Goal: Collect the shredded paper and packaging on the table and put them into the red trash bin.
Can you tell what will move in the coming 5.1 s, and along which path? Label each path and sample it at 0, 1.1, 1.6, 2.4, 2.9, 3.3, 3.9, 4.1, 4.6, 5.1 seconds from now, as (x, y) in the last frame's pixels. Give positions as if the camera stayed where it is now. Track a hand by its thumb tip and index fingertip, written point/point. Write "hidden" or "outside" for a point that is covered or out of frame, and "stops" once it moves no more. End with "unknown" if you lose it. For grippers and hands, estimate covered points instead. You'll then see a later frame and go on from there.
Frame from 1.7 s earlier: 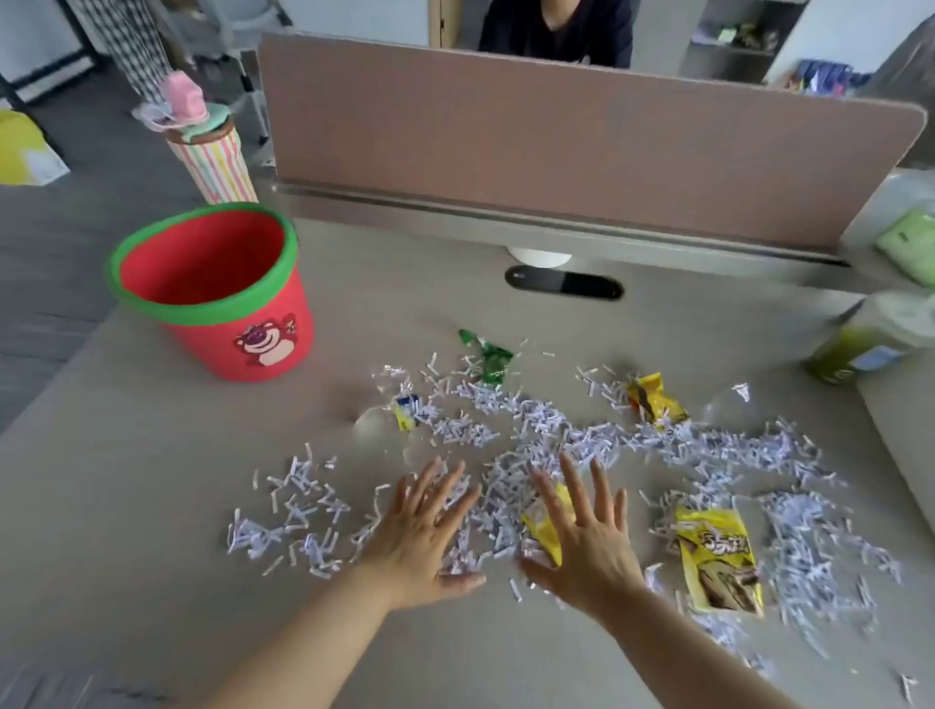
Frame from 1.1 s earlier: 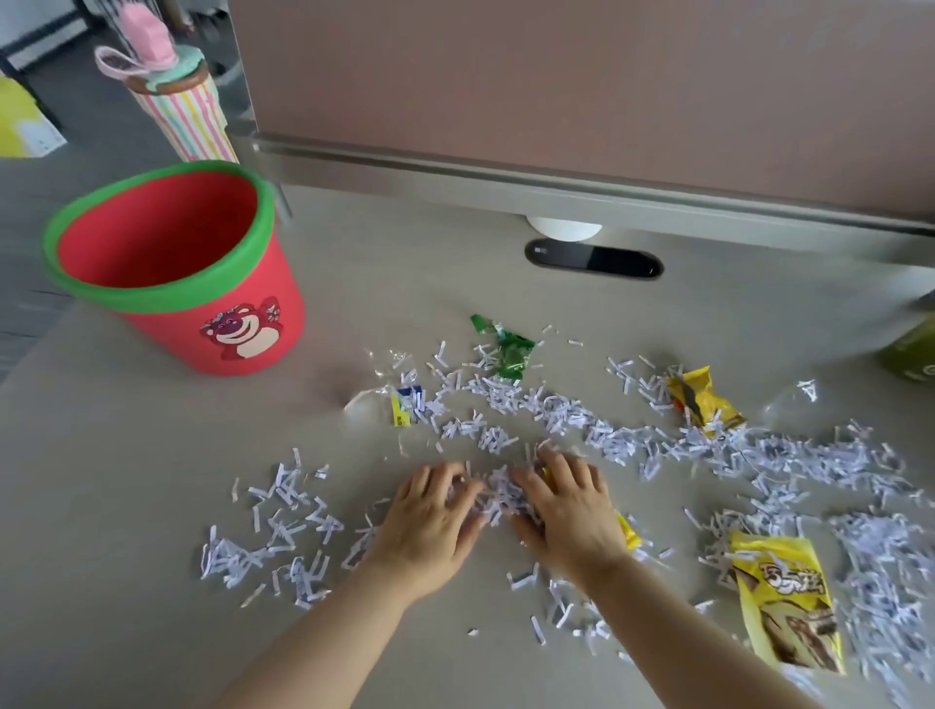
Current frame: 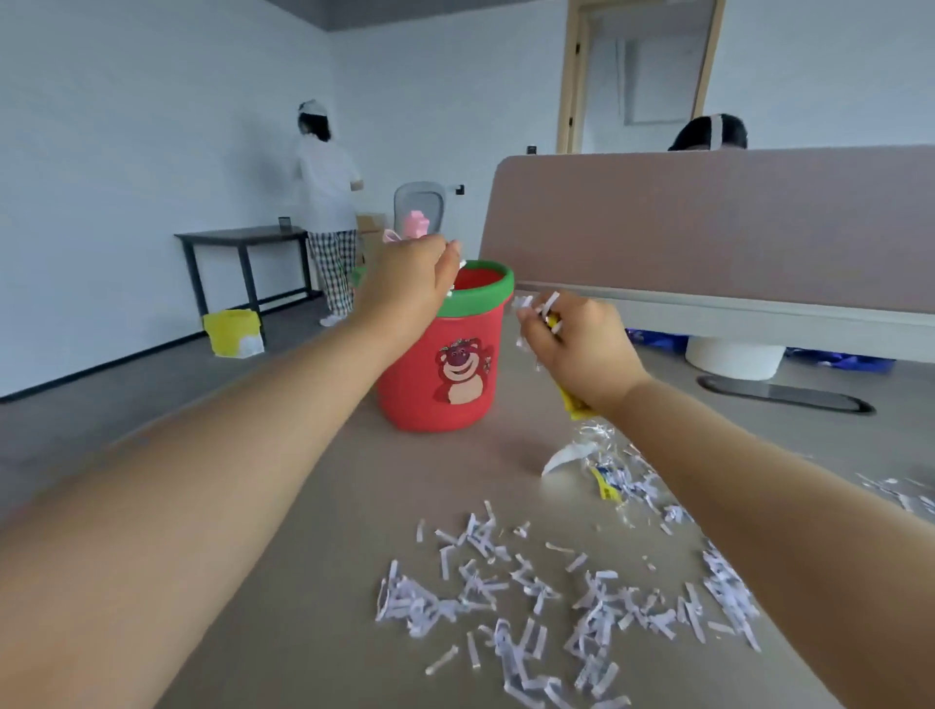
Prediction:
red trash bin with green rim: (443, 355) (440, 354) (476, 365) (485, 367) (473, 361) stops
small yellow wrapper: (574, 401) (568, 338) (496, 271) hidden hidden hidden hidden hidden hidden hidden
white shredded paper: (535, 308) (528, 245) (453, 193) (588, 599) (623, 610) (741, 605) (699, 520) (687, 505) (684, 518) (613, 418)
left hand: (458, 236)/(437, 274) (448, 339)/(440, 319) (456, 334)/(438, 294) (481, 353)/(474, 317) (560, 708)/(532, 525) outside/(684, 540) (712, 552)/(680, 444) (698, 536)/(665, 466) (690, 523)/(647, 512) (653, 407)/(599, 443)
right hand: (522, 304)/(530, 333) (518, 242)/(527, 287) (449, 198)/(470, 213) (567, 272)/(548, 275) (696, 553)/(694, 488) outside/(853, 573) (743, 561)/(756, 465) (731, 548)/(719, 471) (726, 533)/(726, 511) (700, 409)/(717, 426)

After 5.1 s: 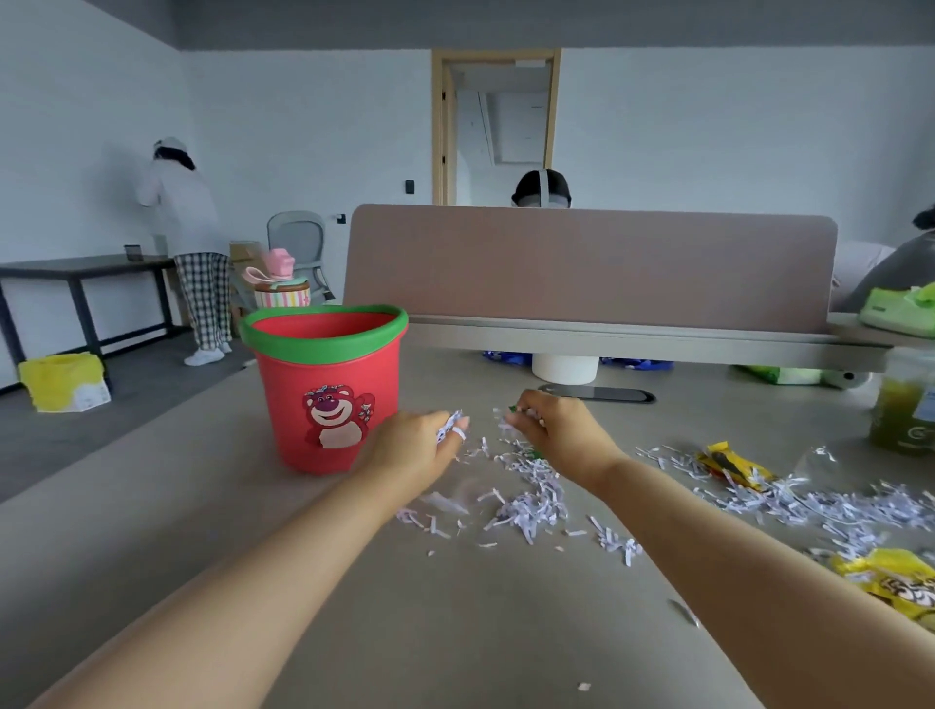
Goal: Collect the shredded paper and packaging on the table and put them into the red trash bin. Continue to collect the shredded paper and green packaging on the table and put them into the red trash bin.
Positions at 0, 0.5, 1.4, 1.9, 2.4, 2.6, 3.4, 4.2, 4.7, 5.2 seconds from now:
green wrapper: (543, 439) (543, 439) hidden hidden hidden hidden hidden hidden (609, 561) (592, 536)
blue and yellow wrapper: (425, 523) (425, 523) (425, 523) (425, 523) (425, 523) (425, 523) (425, 523) (425, 523) (451, 558) (510, 538)
white shredded paper: (454, 427) (437, 319) (382, 272) (344, 328) (537, 522) (537, 522) (537, 522) (540, 515) (535, 530) (540, 525)
left hand: (467, 414)/(426, 447) (368, 227)/(346, 272) (348, 322)/(335, 337) (305, 310)/(277, 343) (296, 376)/(267, 353) (255, 375)/(234, 343) (428, 431)/(410, 397) (468, 451)/(464, 433) (497, 546)/(476, 476) (548, 572)/(551, 474)
right hand: (504, 411)/(521, 423) (426, 299)/(442, 320) (365, 248)/(379, 269) (318, 286)/(333, 302) (317, 287)/(298, 298) (311, 288)/(290, 295) (496, 427)/(496, 402) (504, 450)/(501, 438) (557, 499)/(529, 490) (566, 570)/(585, 474)

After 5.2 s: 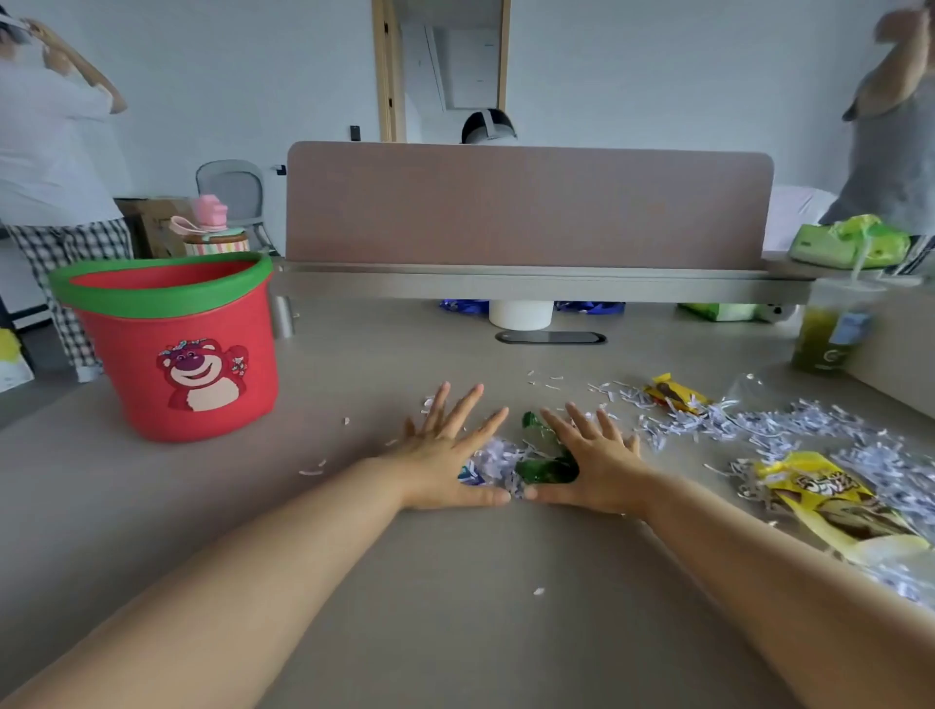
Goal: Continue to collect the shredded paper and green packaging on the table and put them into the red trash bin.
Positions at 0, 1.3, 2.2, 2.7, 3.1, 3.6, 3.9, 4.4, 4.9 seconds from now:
green wrapper: (546, 465) (434, 347) (257, 223) (146, 203) hidden hidden hidden hidden hidden
white shredded paper: (498, 462) (382, 385) (266, 247) (146, 228) (435, 459) (435, 459) (435, 459) (558, 454) (679, 509)
left hand: (505, 500)/(506, 411) (383, 361)/(357, 381) (204, 224)/(214, 257) (103, 257)/(80, 286) (89, 262)/(84, 277) (181, 272)/(192, 276) (401, 400)/(396, 357) (557, 481)/(530, 417) (696, 564)/(669, 464)
right hand: (523, 497)/(539, 409) (425, 360)/(432, 365) (244, 232)/(252, 233) (138, 217)/(156, 216) (200, 258)/(166, 251) (268, 223)/(255, 240) (442, 354)/(438, 348) (625, 462)/(624, 414) (752, 569)/(728, 460)

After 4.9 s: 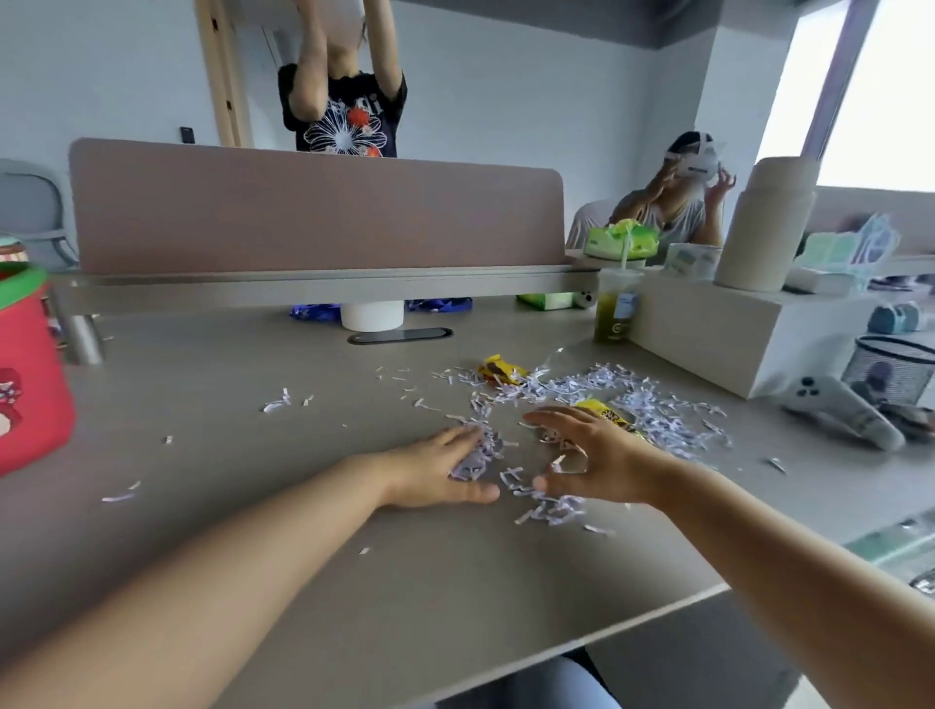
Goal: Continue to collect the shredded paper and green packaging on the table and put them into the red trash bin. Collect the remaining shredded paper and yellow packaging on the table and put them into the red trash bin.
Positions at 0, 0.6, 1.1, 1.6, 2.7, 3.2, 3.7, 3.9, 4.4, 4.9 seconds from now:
large yellow snack packet: (602, 417) (560, 382) (530, 402) (379, 363) outside outside hidden hidden hidden hidden
white shredded paper: (485, 456) (521, 433) (512, 429) (390, 346) outside outside (237, 336) (337, 354) (522, 388) (522, 388)
left hand: (497, 496)/(484, 424) (525, 452)/(514, 388) (499, 409)/(483, 413) (330, 343)/(319, 373) outside outside outside outside (164, 440)/(136, 412) (175, 470)/(166, 430)
right hand: (528, 486)/(521, 410) (535, 452)/(544, 392) (524, 423)/(524, 407) (363, 349)/(394, 358) outside outside outside outside (249, 401)/(239, 395) (293, 408)/(281, 408)

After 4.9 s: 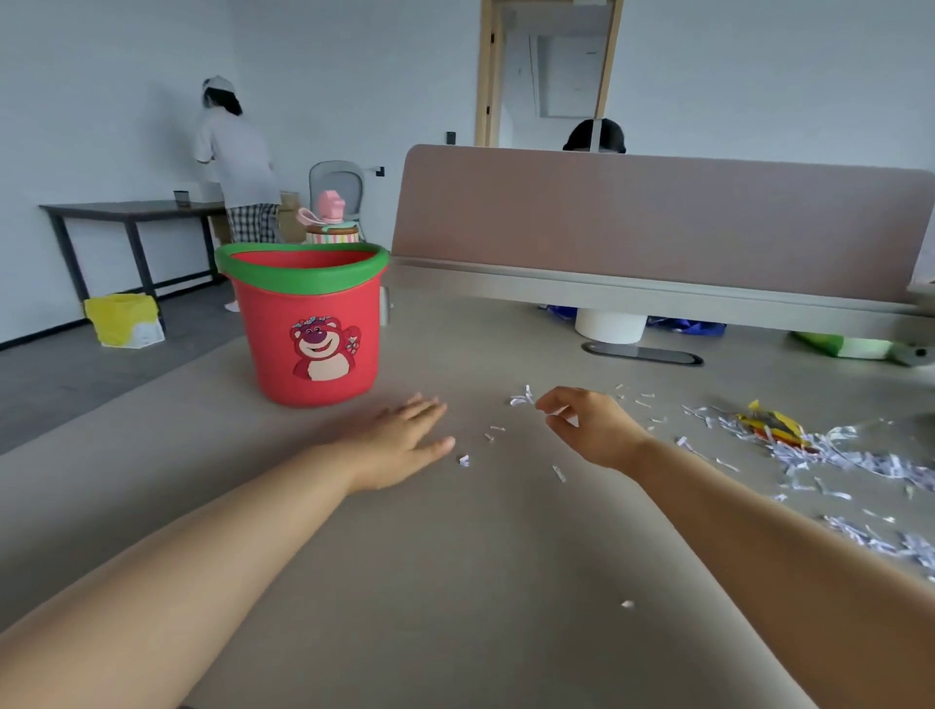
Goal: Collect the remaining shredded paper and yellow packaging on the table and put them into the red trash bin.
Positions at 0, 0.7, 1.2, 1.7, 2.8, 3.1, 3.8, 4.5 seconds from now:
white shredded paper: (840, 468) (840, 468) (785, 517) (867, 567) (737, 505) (737, 505) (828, 521) outside
left hand: (450, 441)/(444, 402) (577, 463)/(547, 401) (761, 525)/(744, 470) (744, 677)/(740, 530) (600, 429)/(569, 394) (691, 496)/(685, 449) (882, 548)/(831, 470) outside/(897, 473)
right hand: (551, 413)/(537, 408) (733, 478)/(721, 455) (848, 550)/(864, 516) outside/(919, 564) (715, 451)/(721, 425) (740, 447)/(741, 428) outside outside

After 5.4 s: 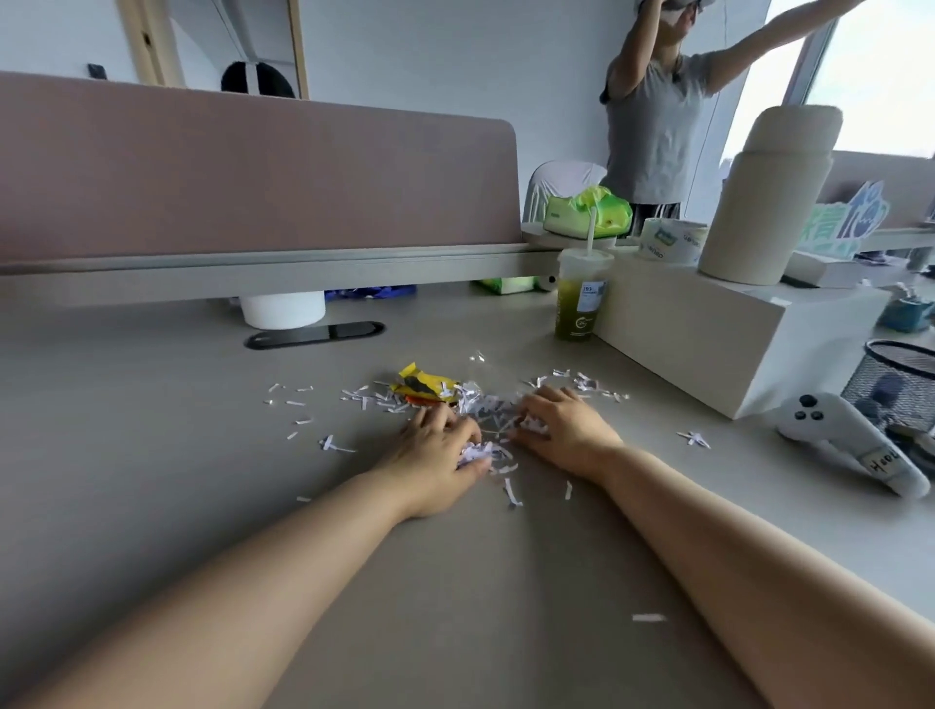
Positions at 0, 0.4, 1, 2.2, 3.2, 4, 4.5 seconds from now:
white shredded paper: (494, 434) (430, 424) outside outside hidden hidden hidden
left hand: (486, 455)/(474, 435) (402, 427)/(379, 453) outside outside outside outside outside
right hand: (507, 432)/(512, 409) (439, 418)/(468, 432) outside outside outside outside outside

